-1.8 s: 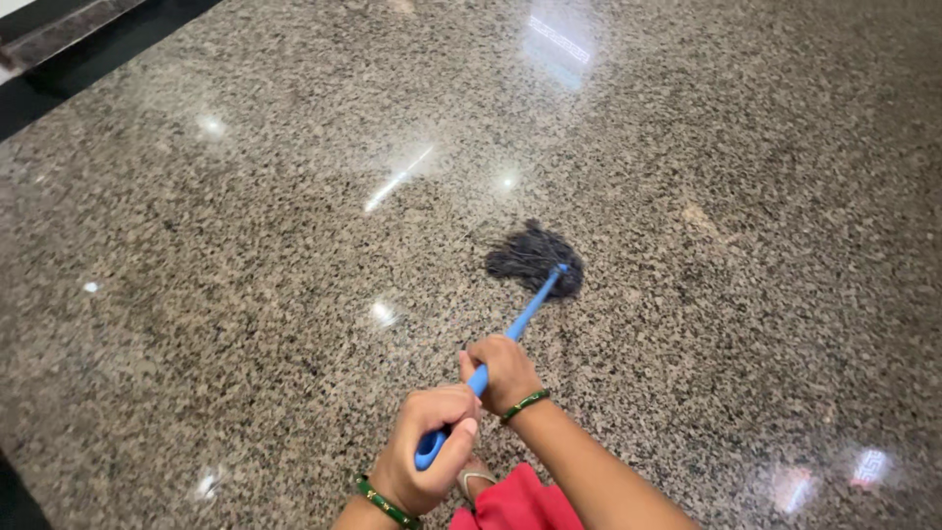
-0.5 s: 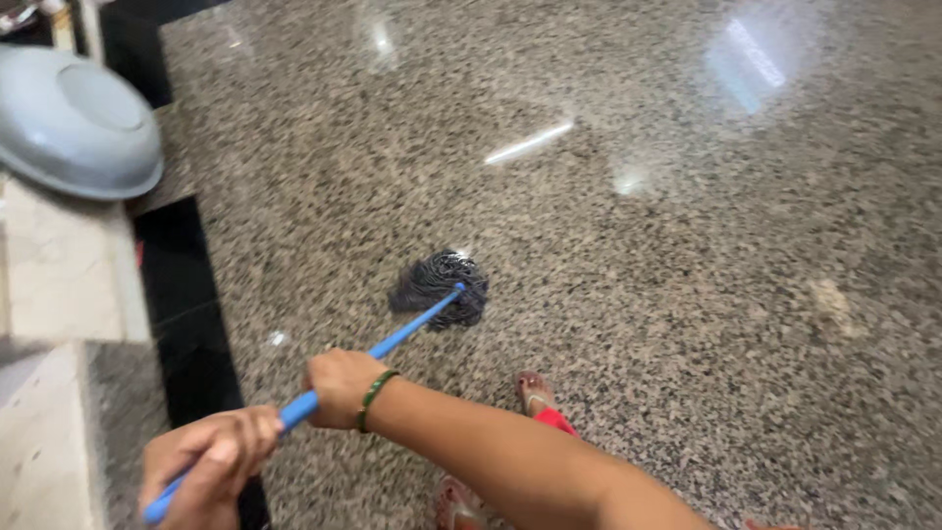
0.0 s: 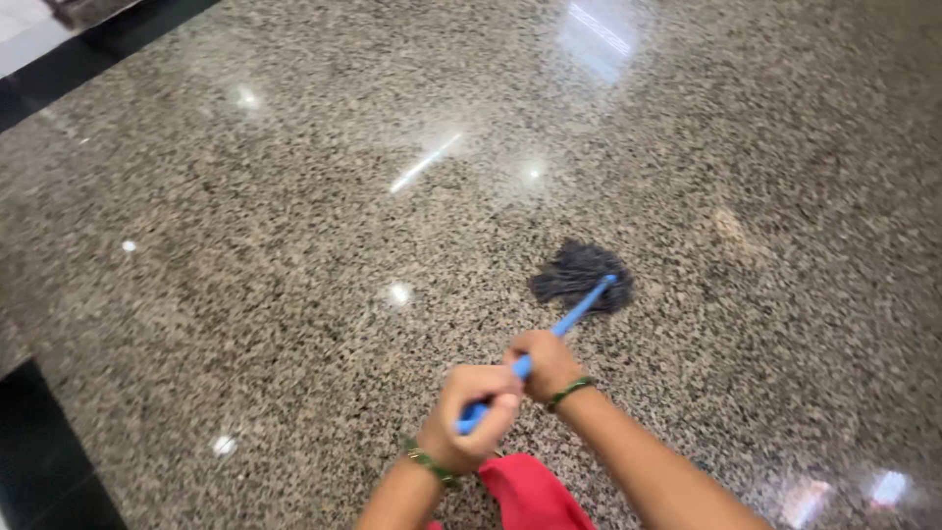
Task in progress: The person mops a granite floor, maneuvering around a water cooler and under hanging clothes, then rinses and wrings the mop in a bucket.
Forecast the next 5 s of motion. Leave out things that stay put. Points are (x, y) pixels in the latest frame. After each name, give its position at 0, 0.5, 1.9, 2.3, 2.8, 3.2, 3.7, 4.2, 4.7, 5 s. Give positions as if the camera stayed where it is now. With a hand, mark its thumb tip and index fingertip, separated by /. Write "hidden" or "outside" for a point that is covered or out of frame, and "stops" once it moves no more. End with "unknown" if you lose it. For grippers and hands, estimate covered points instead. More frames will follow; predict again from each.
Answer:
string mop with blue handle: (570, 319) (587, 387) outside outside outside outside outside outside (595, 525) outside
left hand: (508, 403)/(506, 413) (525, 472)/(515, 487) outside outside outside outside outside outside outside outside
right hand: (508, 373)/(514, 372) (508, 400)/(530, 412) outside outside outside outside outside outside outside outside

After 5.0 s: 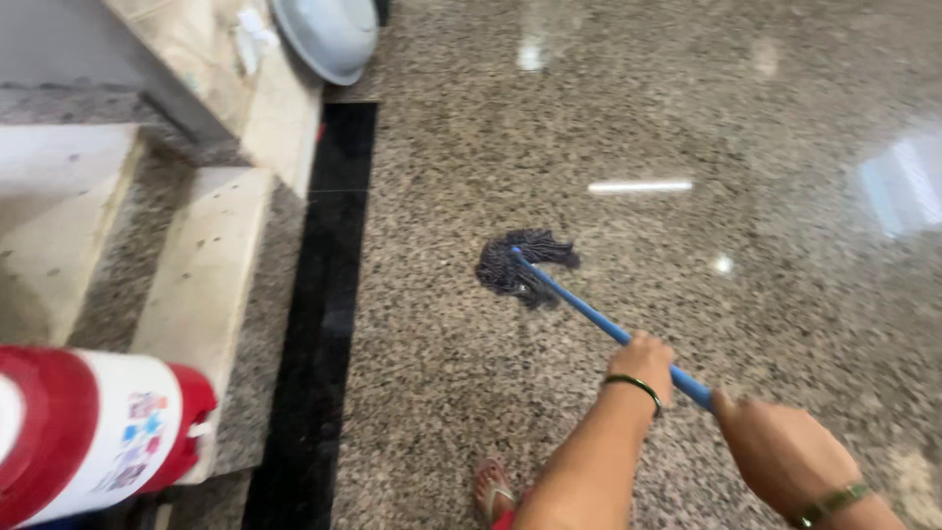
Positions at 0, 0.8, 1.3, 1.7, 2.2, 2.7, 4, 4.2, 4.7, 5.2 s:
string mop with blue handle: (589, 314) (332, 459) (527, 441) (701, 427) (550, 341) (367, 371) outside (720, 468) (436, 295) (386, 293)
left hand: (661, 380)/(662, 368) (433, 440)/(419, 444) (646, 446)/(633, 435) (857, 514)/(826, 498) (641, 389)/(632, 381) (447, 409)/(431, 410) outside outside (460, 364)/(460, 333) (375, 362)/(374, 360)
right hand: (736, 428)/(732, 413) (463, 468)/(461, 455) (736, 490)/(722, 481) outside/(925, 520) (700, 439)/(677, 410) (459, 456)/(459, 439) outside outside (464, 396)/(461, 365) (351, 364)/(355, 355)

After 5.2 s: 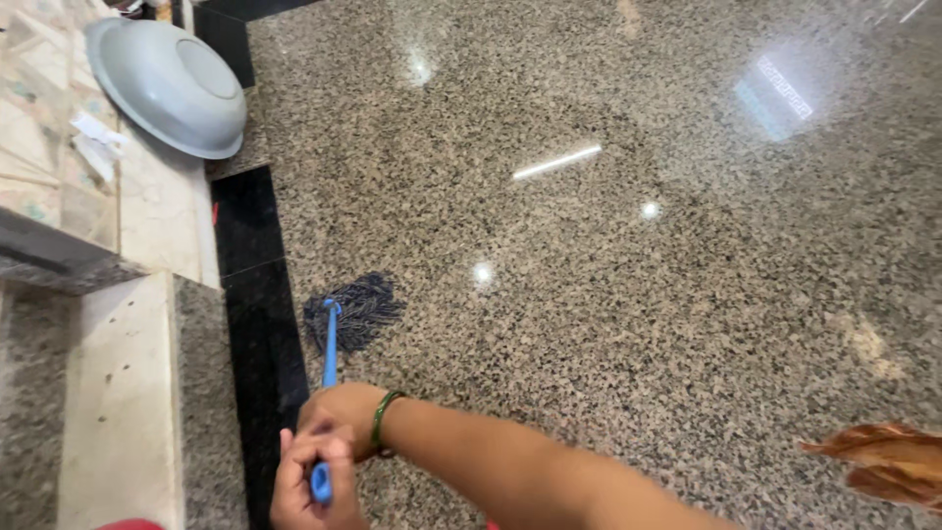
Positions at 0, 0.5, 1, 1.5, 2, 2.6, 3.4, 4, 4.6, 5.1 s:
string mop with blue handle: (330, 368) (528, 350) (879, 440) outside outside outside outside outside outside outside
left hand: (344, 446)/(342, 444) (573, 449)/(561, 430) outside outside outside outside outside outside outside outside
right hand: (323, 459)/(324, 447) (511, 442)/(509, 431) (815, 463)/(808, 451) outside outside outside outside outside outside outside

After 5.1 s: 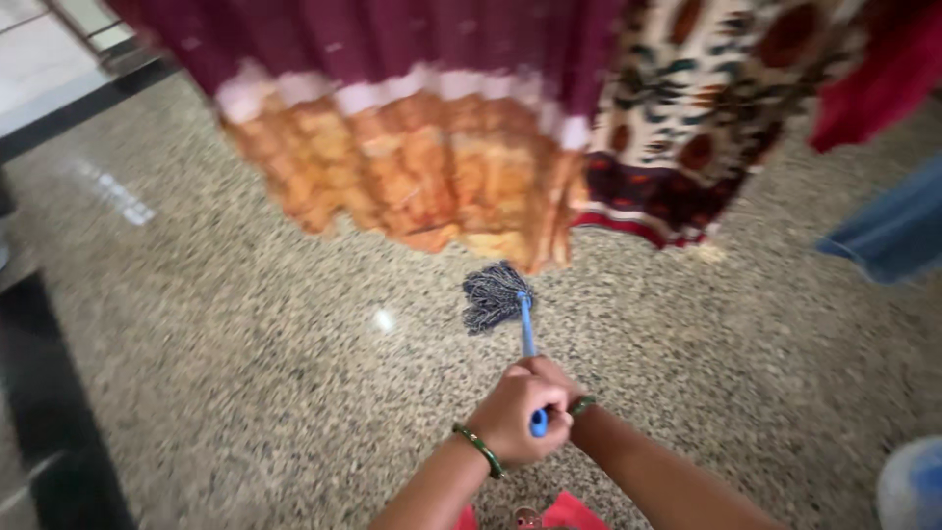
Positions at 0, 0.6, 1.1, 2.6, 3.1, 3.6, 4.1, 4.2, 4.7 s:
string mop with blue handle: (528, 343) (575, 377) (486, 376) outside (523, 343) (445, 361) outside outside outside
left hand: (566, 429)/(549, 425) (606, 460)/(636, 442) (515, 445)/(501, 450) outside (551, 417)/(542, 394) (461, 417)/(466, 398) outside outside outside
right hand: (517, 381)/(512, 383) (614, 515)/(632, 470) (497, 507)/(498, 494) outside (587, 463)/(580, 458) (510, 447)/(512, 447) outside outside outside

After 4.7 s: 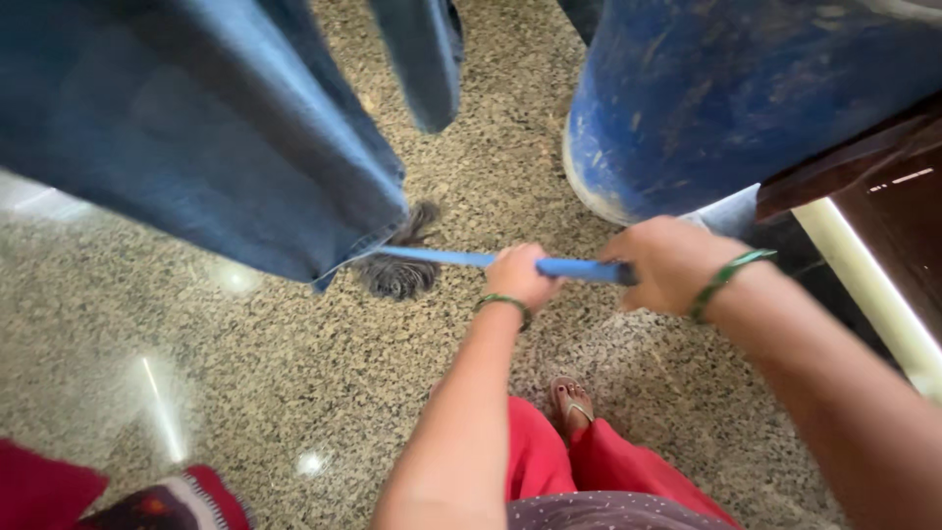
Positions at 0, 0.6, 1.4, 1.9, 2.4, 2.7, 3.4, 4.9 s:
string mop with blue handle: (471, 259) (184, 429) (558, 218) (538, 200) (284, 219) (227, 319) (387, 257) (549, 188)
left hand: (568, 277)/(549, 281) (290, 427)/(273, 414) (649, 265)/(626, 254) (597, 262)/(588, 245) (343, 261)/(334, 250) (291, 345)/(283, 332) (468, 271)/(447, 258) (628, 247)/(604, 240)
right hand: (624, 305)/(612, 278) (272, 472)/(273, 463) (712, 280)/(704, 268) (645, 314)/(641, 275) (347, 270)/(348, 264) (300, 336)/(305, 337) (508, 255)/(513, 259) (676, 307)/(657, 278)

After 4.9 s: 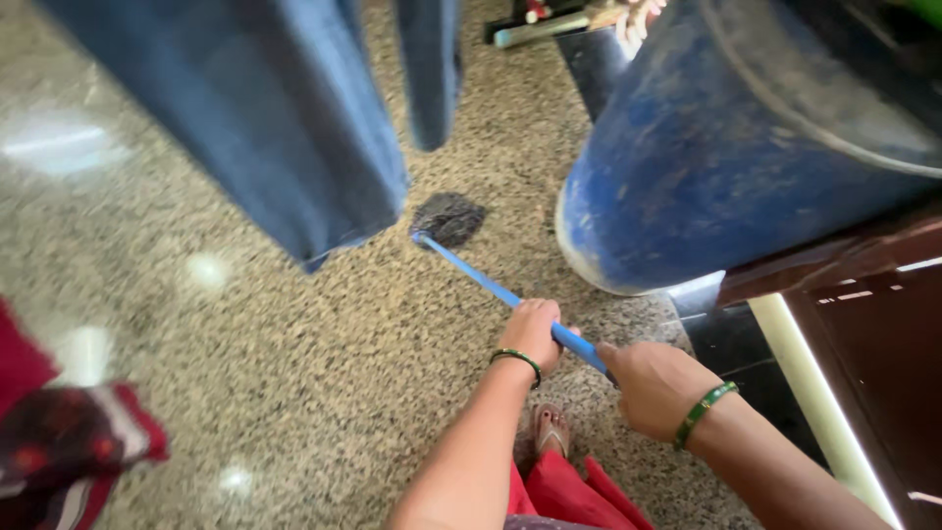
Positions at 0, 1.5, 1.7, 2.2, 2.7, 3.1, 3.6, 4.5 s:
string mop with blue handle: (493, 287) (630, 195) (599, 192) (394, 257) (246, 406) (341, 340) (553, 205) (308, 310)
left hand: (576, 331)/(552, 327) (702, 223)/(686, 219) (661, 213)/(652, 214) (483, 257)/(467, 266) (345, 368)/(326, 382) (427, 297)/(417, 313) (625, 197)/(599, 204) (379, 293)/(377, 292)
right hand: (633, 392)/(609, 364) (781, 215)/(758, 196) (734, 201)/(720, 197) (517, 271)/(513, 270) (367, 374)/(360, 370) (451, 278)/(449, 281) (683, 178)/(668, 166) (406, 300)/(395, 296)

